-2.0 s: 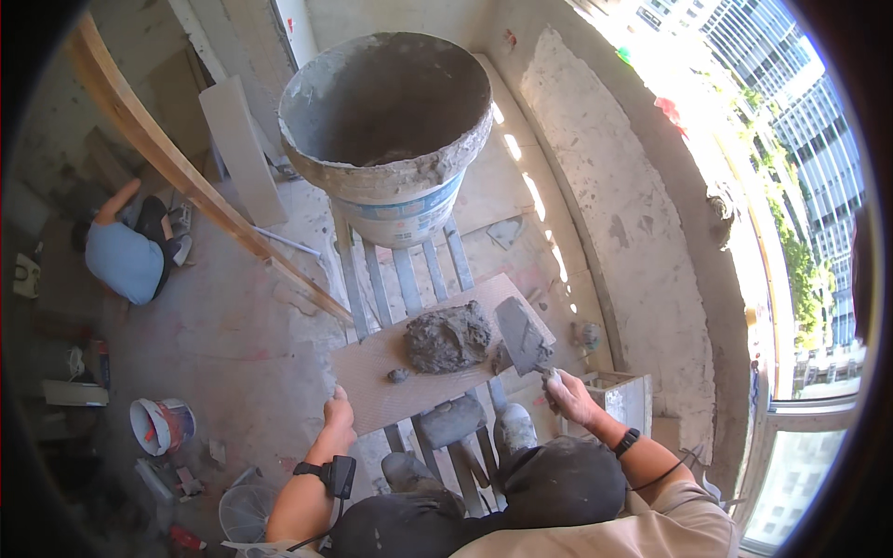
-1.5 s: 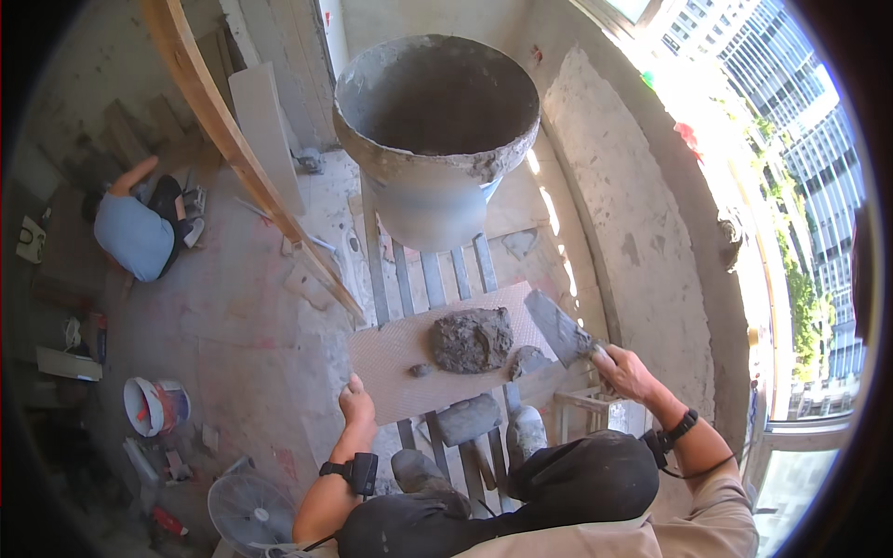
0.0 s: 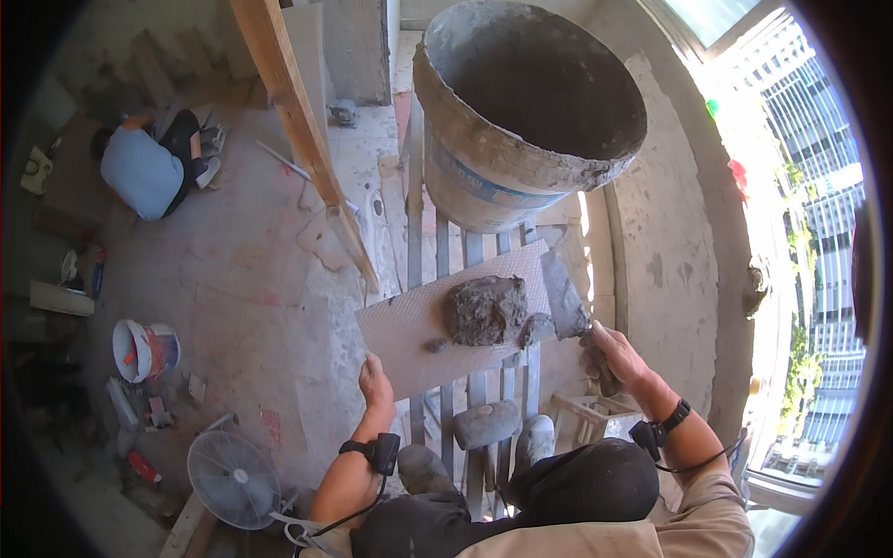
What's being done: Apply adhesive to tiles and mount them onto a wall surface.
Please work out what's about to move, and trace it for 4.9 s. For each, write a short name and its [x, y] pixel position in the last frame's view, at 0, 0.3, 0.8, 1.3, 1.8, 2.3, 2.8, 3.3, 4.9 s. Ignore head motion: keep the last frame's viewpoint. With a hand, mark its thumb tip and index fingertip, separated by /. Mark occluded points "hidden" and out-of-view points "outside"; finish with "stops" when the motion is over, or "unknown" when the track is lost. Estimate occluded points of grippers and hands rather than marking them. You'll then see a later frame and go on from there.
steel trowel: [568, 303] [503, 321] [468, 351] [545, 314] [461, 378] [442, 406] [505, 408] [531, 354] [423, 345]
left hand: [367, 352]/[378, 353] [381, 355]/[387, 358] [379, 357]/[387, 359] [380, 358]/[386, 362] [374, 358]/[386, 365] [370, 356]/[378, 363] [369, 353]/[379, 360] [363, 355]/[368, 359] [385, 354]/[394, 359]
right hand: [590, 325]/[588, 339] [525, 332]/[530, 355] [501, 356]/[510, 381] [561, 333]/[577, 332] [490, 375]/[501, 399] [479, 408]/[490, 398] [536, 405]/[549, 396] [557, 361]/[564, 376] [457, 358]/[466, 352]

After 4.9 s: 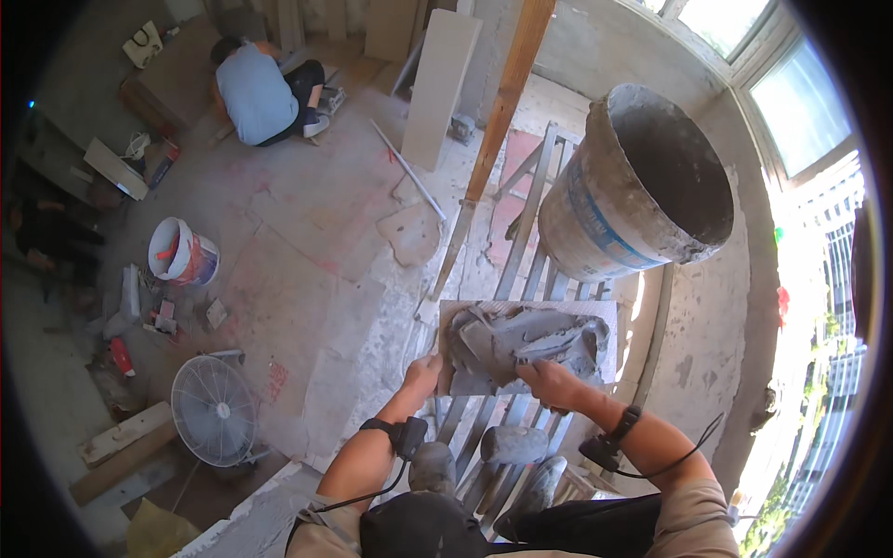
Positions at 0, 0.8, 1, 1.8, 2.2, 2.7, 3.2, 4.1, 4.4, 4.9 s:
steel trowel: [491, 352] [477, 347] [451, 371] [420, 356] [548, 342] [582, 353] [611, 356] [562, 402] [562, 404] [618, 368]
left hand: [440, 352]/[443, 360] [418, 360]/[432, 364] [402, 367]/[417, 369] [367, 353]/[381, 356] [369, 355]/[384, 358] [362, 359]/[377, 363] [357, 359]/[373, 363] [376, 359]/[385, 363] [420, 353]/[426, 359] [416, 347]/[421, 354]
right hand: [518, 372]/[525, 371] [504, 370]/[515, 366] [479, 393]/[479, 390] [442, 370]/[449, 371] [564, 361]/[576, 364] [595, 379]/[611, 379] [623, 376]/[627, 387] [585, 429]/[586, 432] [582, 424]/[588, 422] [625, 392]/[630, 398]

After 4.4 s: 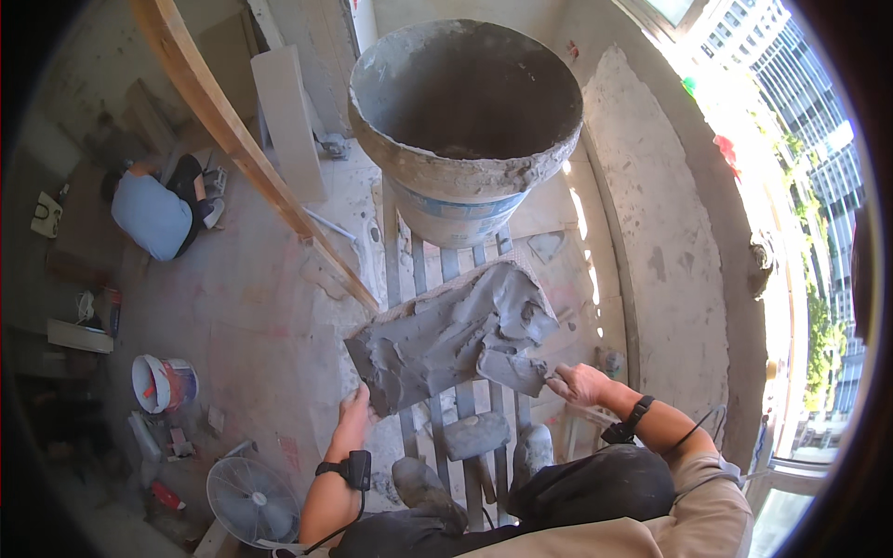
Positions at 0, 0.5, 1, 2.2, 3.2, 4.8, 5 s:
steel trowel: [516, 371] [559, 309] [543, 285] [486, 372] [520, 357] [763, 452] [780, 464]
left hand: [360, 383]/[372, 385] [357, 379]/[367, 382] [358, 382]/[369, 384] [357, 378]/[368, 380] [362, 374]/[376, 375] outside/[304, 547] [317, 556]/[326, 538]
right hand: [545, 383]/[556, 376] [577, 331]/[590, 333] [569, 288]/[577, 297] [515, 390]/[530, 381] [546, 382]/[560, 374] [771, 469]/[757, 493] [785, 483]/[770, 508]

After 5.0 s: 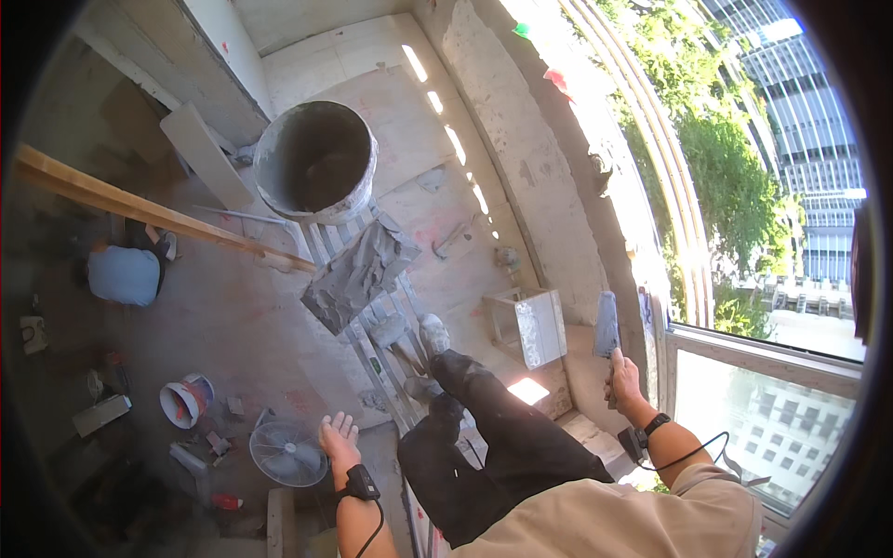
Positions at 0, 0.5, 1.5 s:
steel trowel: [607, 331] [605, 308] [620, 260]
left hand: [324, 418]/[328, 412] [342, 444]/[343, 437] [474, 322]/[472, 322]
right hand: [617, 347]/[612, 365] [612, 326]/[615, 335] [631, 283]/[631, 280]

